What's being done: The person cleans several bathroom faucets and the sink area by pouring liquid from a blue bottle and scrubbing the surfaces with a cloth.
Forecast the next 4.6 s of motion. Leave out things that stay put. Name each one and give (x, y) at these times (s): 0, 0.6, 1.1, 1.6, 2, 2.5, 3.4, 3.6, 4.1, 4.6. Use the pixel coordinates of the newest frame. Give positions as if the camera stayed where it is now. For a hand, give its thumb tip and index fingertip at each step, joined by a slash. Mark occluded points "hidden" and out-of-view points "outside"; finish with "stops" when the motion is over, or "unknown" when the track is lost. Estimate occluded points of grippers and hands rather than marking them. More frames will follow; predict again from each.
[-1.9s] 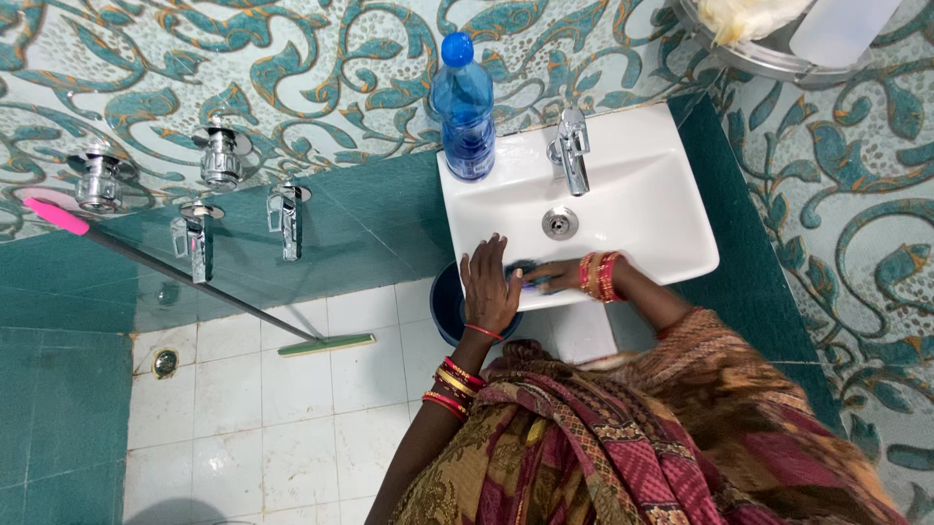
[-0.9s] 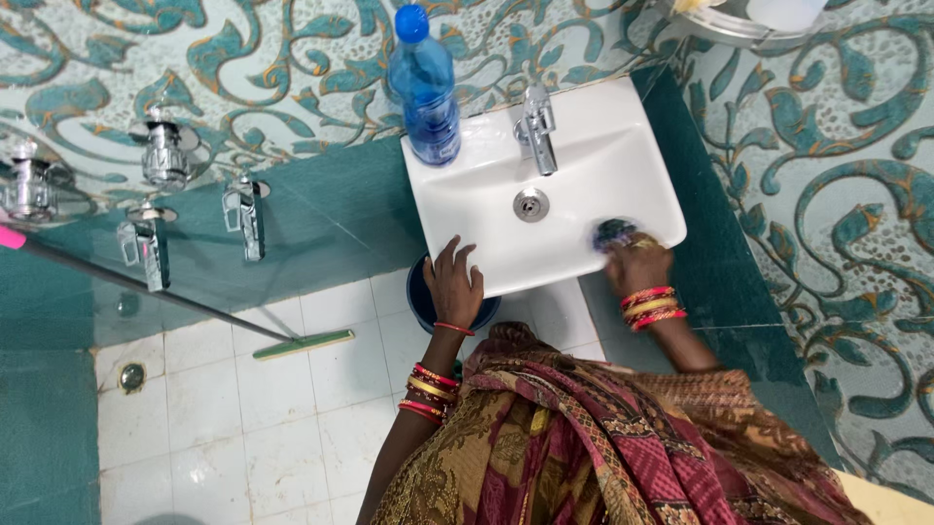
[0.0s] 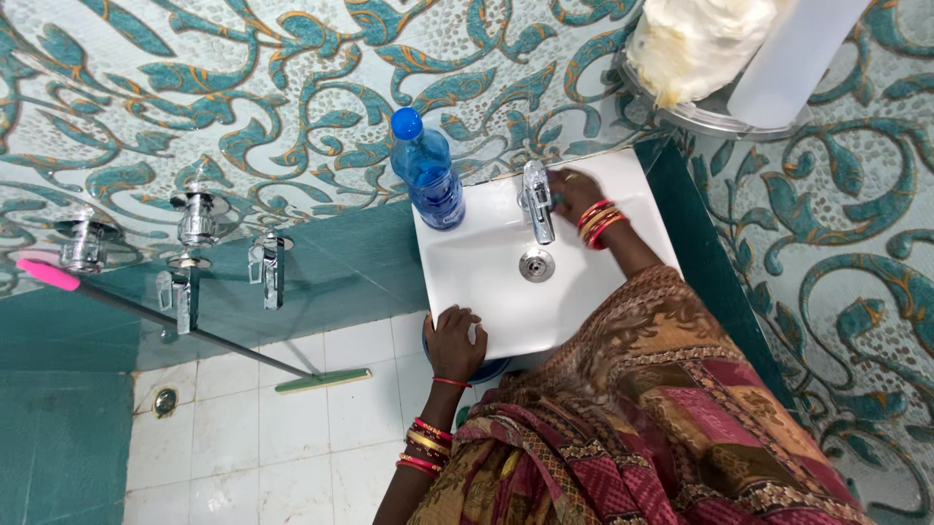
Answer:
teal and purple patterned cloth: (556, 190) (671, 246) (560, 340) (585, 292) (492, 318) (496, 256) (550, 275) (545, 264) (592, 241) (459, 320)
left hand: (478, 325)/(474, 321) (480, 321)/(478, 317) (479, 321)/(477, 316) (465, 322)/(457, 297) (461, 322)/(448, 297) (470, 324)/(453, 296) (472, 321)/(455, 298) (474, 321)/(459, 298) (475, 323)/(456, 297) (440, 327)/(424, 305)
right hand: (557, 208)/(545, 180) (662, 259)/(673, 236) (548, 338)/(553, 329) (571, 313)/(584, 301) (509, 335)/(502, 321) (491, 288)/(497, 266) (589, 250)/(583, 245) (546, 296)/(541, 274) (571, 277)/(578, 237) (458, 352)/(455, 312)

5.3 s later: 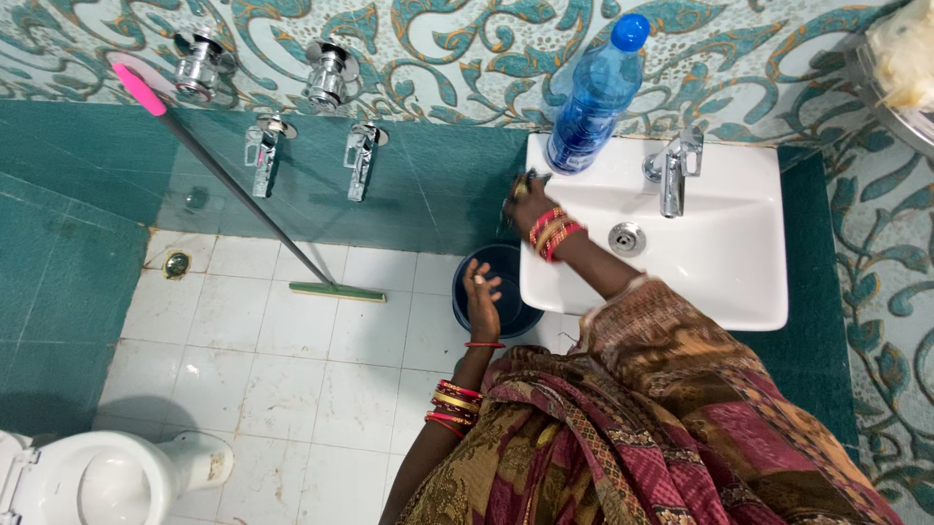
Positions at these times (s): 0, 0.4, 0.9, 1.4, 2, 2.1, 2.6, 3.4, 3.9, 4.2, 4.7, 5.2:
teal and purple patterned cloth: (514, 201) (579, 270) (541, 223) (694, 222) (706, 143) (739, 144) (723, 184) (721, 167) (586, 218) (560, 274) (555, 227) (686, 279)
left hand: (477, 277)/(474, 262) (524, 253)/(518, 233) (567, 270)/(556, 247) (564, 269)/(553, 248) (562, 267)/(554, 252) (562, 266)/(553, 252) (560, 267)/(552, 256) (556, 268)/(548, 260) (555, 269)/(546, 259) (556, 270)/(547, 250) (561, 269)/(552, 248) (563, 270)/(554, 250)
right hand: (521, 220)/(510, 214) (597, 290)/(596, 283) (550, 277)/(548, 255) (732, 224)/(731, 222) (697, 181)/(701, 161) (724, 176)/(731, 158) (727, 205)/(743, 182) (731, 194)/(725, 169) (582, 238)/(591, 216) (588, 277)/(585, 252) (558, 268)/(563, 230) (704, 307)/(704, 295)

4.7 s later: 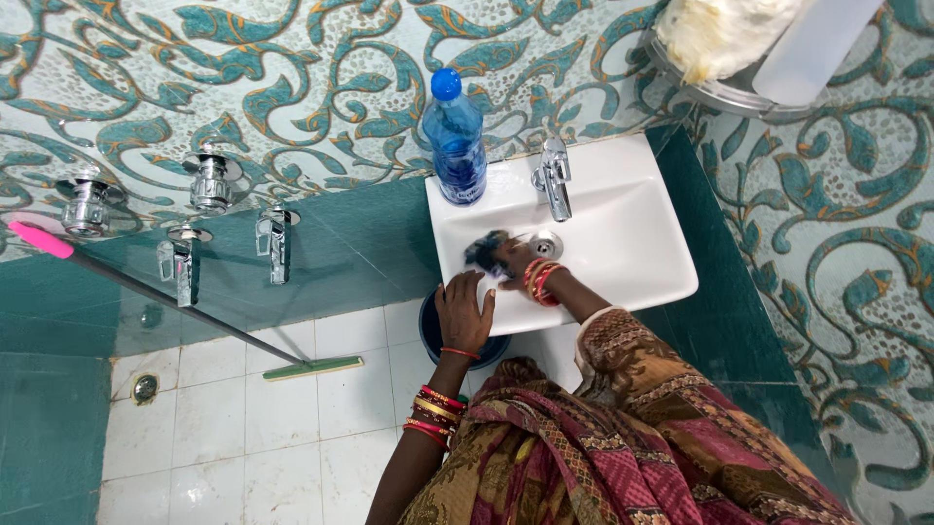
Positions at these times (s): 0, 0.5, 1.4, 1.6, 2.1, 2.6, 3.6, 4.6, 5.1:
teal and purple patterned cloth: (487, 252) (614, 269) (649, 140) (687, 180) (671, 307) (591, 322) (507, 326) (521, 287) (511, 236)
left hand: (491, 292)/(479, 275) (494, 292)/(483, 275) (486, 297)/(483, 291) (490, 297)/(487, 292) (494, 301)/(490, 297) (496, 305)/(494, 298) (492, 314)/(488, 298) (520, 290)/(510, 269) (513, 237)/(539, 243)
right hand: (501, 289)/(496, 253) (636, 291)/(635, 280) (655, 153)/(660, 130) (676, 206)/(676, 185) (664, 289)/(648, 283) (603, 297)/(593, 305) (606, 309)/(609, 297) (631, 298)/(626, 298) (623, 302)/(619, 304)

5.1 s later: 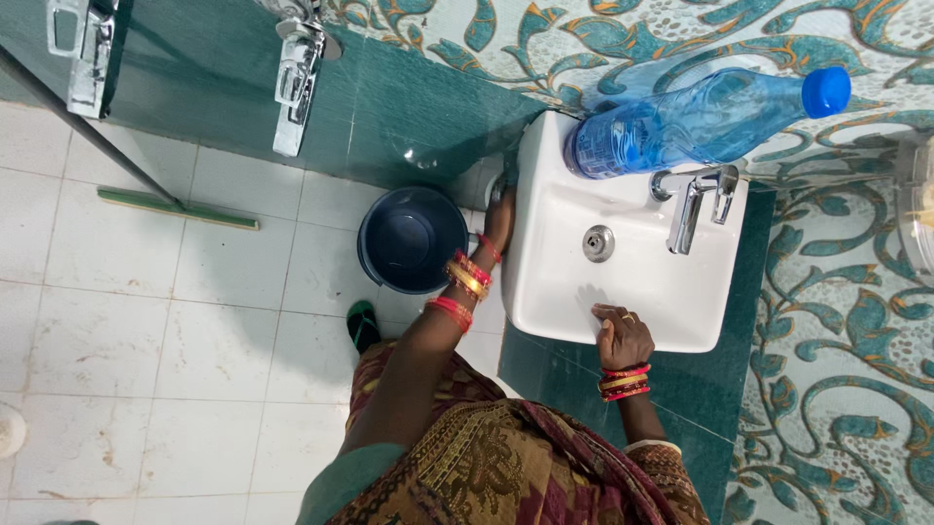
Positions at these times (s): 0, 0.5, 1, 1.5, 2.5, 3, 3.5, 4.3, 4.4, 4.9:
teal and purple patterned cloth: (509, 175) (521, 170) (484, 298) (556, 248) (532, 224) (615, 246) (544, 256) (673, 206) (638, 183) (629, 188)
left hand: (515, 180)/(530, 197) (530, 176)/(530, 154) (479, 291)/(470, 284) (523, 258)/(542, 220) (486, 217)/(490, 175) (482, 203)/(494, 166) (478, 199)/(487, 161) (476, 195)/(487, 157) (484, 196)/(498, 160) (474, 197)/(487, 160)
right hand: (608, 316)/(596, 312) (606, 317)/(595, 312) (598, 312)/(589, 307) (597, 286)/(591, 277) (520, 231)/(541, 198) (615, 265)/(623, 232) (550, 268)/(529, 249) (670, 225)/(684, 200) (634, 202)/(641, 181) (624, 209)/(638, 181)

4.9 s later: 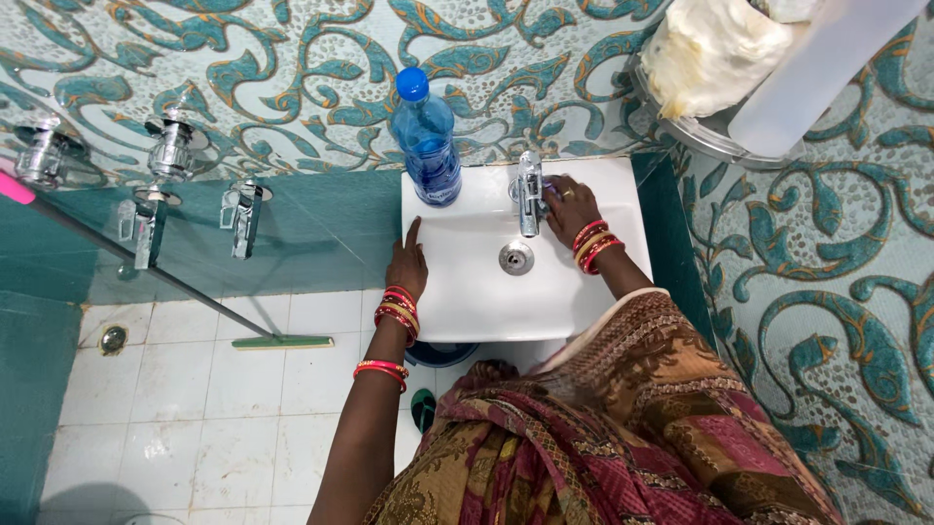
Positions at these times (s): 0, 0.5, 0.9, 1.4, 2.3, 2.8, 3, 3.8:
teal and purple patterned cloth: (550, 190) (594, 216) (570, 229) (423, 278) (576, 253) (437, 309) (547, 282) (466, 340)
left hand: (420, 246)/(415, 216) (419, 254)/(408, 222) (416, 265)/(401, 230) (407, 261)/(398, 231) (405, 269)/(390, 238) (409, 259)/(400, 232) (407, 261)/(397, 235) (435, 373)/(420, 343)
right hand: (558, 207)/(554, 181) (606, 245)/(586, 212) (569, 266)/(564, 227) (428, 307)/(419, 266) (582, 276)/(574, 255) (455, 325)/(446, 298) (551, 299)/(541, 285) (484, 320)/(466, 317)

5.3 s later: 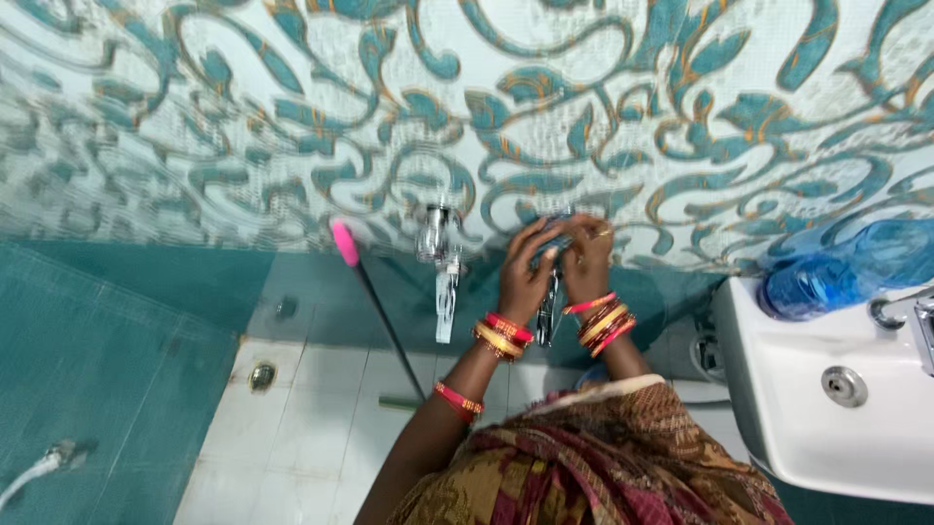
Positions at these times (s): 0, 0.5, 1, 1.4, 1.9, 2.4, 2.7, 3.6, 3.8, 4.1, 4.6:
teal and purple patterned cloth: (556, 238) (612, 225) (567, 218) (557, 228) (556, 235) (534, 247) (520, 234) (552, 242) (575, 222) (577, 279) (578, 254)
left hand: (557, 255)/(560, 236) (546, 260)/(544, 230) (509, 276)/(509, 248) (525, 266)/(517, 237) (524, 282)/(526, 259) (507, 282)/(515, 272) (493, 278)/(497, 269) (536, 275)/(521, 242) (570, 239)/(573, 212) (567, 296)/(567, 284) (558, 269)/(560, 257)
right hand: (570, 244)/(563, 225) (633, 226)/(648, 216) (595, 214)/(602, 200) (588, 236)/(580, 214) (536, 267)/(551, 259) (520, 280)/(538, 257) (511, 275)/(505, 253) (558, 276)/(557, 250) (569, 240)/(584, 218) (572, 299)/(585, 278) (572, 288)/(581, 248)

